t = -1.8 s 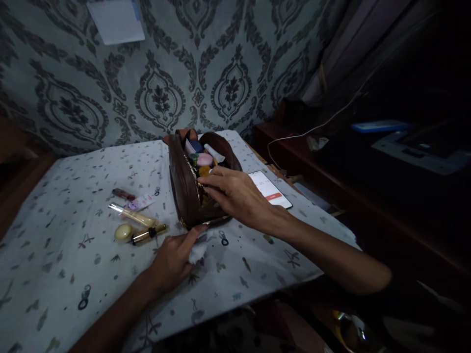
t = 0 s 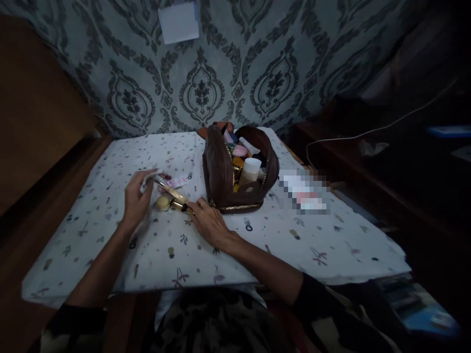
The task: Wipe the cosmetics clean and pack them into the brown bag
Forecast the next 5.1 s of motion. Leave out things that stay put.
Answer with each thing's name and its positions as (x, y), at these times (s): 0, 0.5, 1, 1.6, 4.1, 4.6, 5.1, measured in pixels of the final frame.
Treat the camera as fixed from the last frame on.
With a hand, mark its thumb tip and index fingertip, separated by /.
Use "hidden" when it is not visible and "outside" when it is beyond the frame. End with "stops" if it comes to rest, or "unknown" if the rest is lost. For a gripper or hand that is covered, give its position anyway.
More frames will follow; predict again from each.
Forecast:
white wipe: (149, 180) (179, 216) (163, 207) (168, 205) (171, 207) (173, 212) (173, 216)
gold and black cosmetic bottle: (182, 207) (178, 213) (172, 221) (176, 227) (176, 212) (178, 225) (200, 213)
left hand: (154, 180)/(157, 172) (183, 214)/(183, 214) (167, 201)/(166, 211) (179, 204)/(181, 207) (180, 208)/(182, 196) (183, 216)/(186, 221) (188, 209)/(189, 215)
right hand: (193, 215)/(188, 207) (184, 219)/(182, 225) (183, 219)/(177, 215) (177, 223)/(181, 206) (175, 225)/(184, 215) (181, 214)/(182, 210) (207, 220)/(211, 217)

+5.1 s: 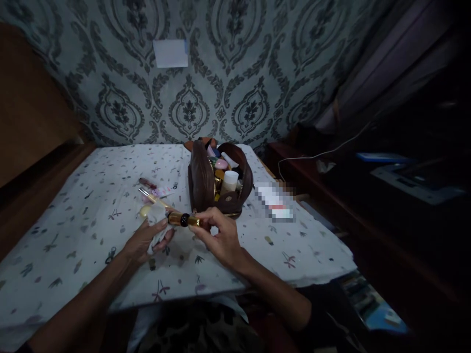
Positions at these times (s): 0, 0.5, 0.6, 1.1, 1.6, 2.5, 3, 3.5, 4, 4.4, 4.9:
white wipe: (157, 224) (202, 220) (214, 216) (216, 220) (218, 182) (213, 175) (211, 171) (131, 176) (136, 183) (141, 190) (148, 200)
gold and black cosmetic bottle: (183, 220) (242, 199) (253, 186) (230, 187) (222, 189) (221, 185) (220, 184) (224, 186) stops
left hand: (172, 216)/(173, 223) (210, 206)/(214, 206) (222, 213)/(221, 199) (220, 222)/(224, 205) (210, 182)/(223, 174) (218, 175)/(221, 181) (209, 172)/(221, 174) (140, 178)/(143, 174) (141, 185)/(144, 184) (158, 197)/(157, 189) (158, 205)/(154, 193)
right hand: (190, 226)/(194, 224) (259, 195)/(261, 199) (269, 183)/(273, 184) (236, 182)/(237, 182) (229, 185)/(226, 187) (229, 183)/(225, 182) (230, 184)/(223, 184) (209, 220)/(199, 218) (174, 225)/(168, 223) (173, 228)/(168, 227) (176, 216)/(170, 212)

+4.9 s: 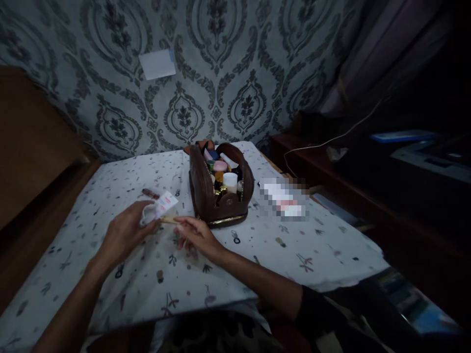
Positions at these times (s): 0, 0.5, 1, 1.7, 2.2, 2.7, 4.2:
white wipe: (148, 214) (176, 238) (173, 227) (168, 206) (234, 202) (238, 212) (123, 203)
pink and white tube: (163, 205) (172, 273) (172, 237) (223, 188) (233, 149) (227, 163) (221, 174)
left hand: (157, 217)/(153, 205) (181, 240)/(179, 221) (167, 222)/(178, 226) (181, 201)/(188, 205) (229, 207)/(229, 175) (228, 221)/(236, 183) (131, 198)/(135, 199)
right hand: (175, 227)/(171, 223) (167, 242)/(173, 248) (180, 222)/(178, 232) (237, 175)/(236, 182) (238, 140)/(241, 148) (227, 154)/(234, 162) (188, 223)/(178, 223)

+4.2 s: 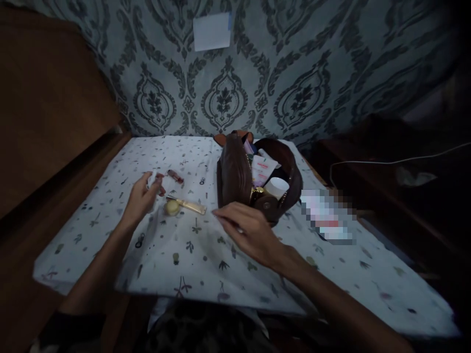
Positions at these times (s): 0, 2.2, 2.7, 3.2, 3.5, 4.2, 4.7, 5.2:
white wipe: (154, 179) (216, 218) (232, 229) (246, 239) (245, 242) (243, 246) (211, 224) (189, 209)
small round yellow jar: (171, 208) (225, 232) (309, 145) (277, 150) (264, 154) stops
left hand: (163, 177)/(164, 178) (234, 193)/(230, 209) unknown
right hand: (222, 218)/(211, 215) (241, 242)/(243, 210) (305, 151)/(311, 138) (272, 155)/(272, 147) (265, 157)/(265, 156) (273, 154)/(263, 140) (230, 208)/(217, 199) (199, 219)/(193, 205)

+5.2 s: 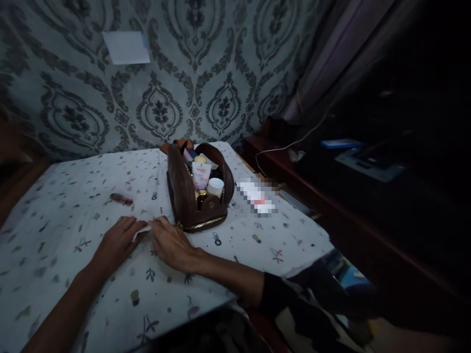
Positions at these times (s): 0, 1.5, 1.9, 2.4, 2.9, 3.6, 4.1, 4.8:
white wipe: (142, 231) (132, 217) (144, 218) (130, 213) (109, 221) (109, 223) (106, 222) (104, 221)
slim gold tube with silver cap: hidden (147, 216) (151, 211) (140, 219) (137, 224) (135, 228) stops
left hand: (145, 231)/(148, 226) (142, 214)/(149, 214) (145, 223)/(151, 209) (135, 210)/(131, 198) (115, 214)/(118, 206) (120, 207)/(130, 208) (117, 205)/(125, 212) (118, 209)/(125, 206)
right hand: (155, 239)/(146, 226) (139, 230)/(144, 227) (144, 224)/(149, 226) (141, 226)/(143, 233) (144, 222)/(138, 228) (145, 222)/(146, 235) unknown

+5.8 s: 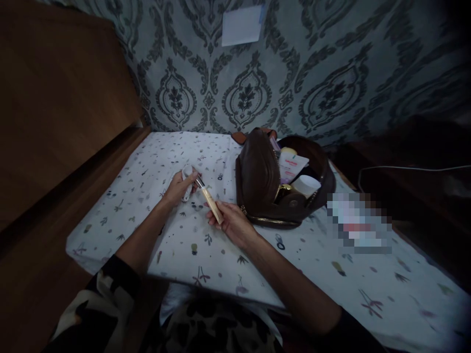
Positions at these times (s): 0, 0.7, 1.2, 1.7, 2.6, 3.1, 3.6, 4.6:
left hand: (200, 171)/(199, 179) (200, 171)/(200, 179) (200, 171)/(200, 176) (202, 175)/(201, 176) (202, 174)/(202, 176) (204, 178)/(202, 176) stops

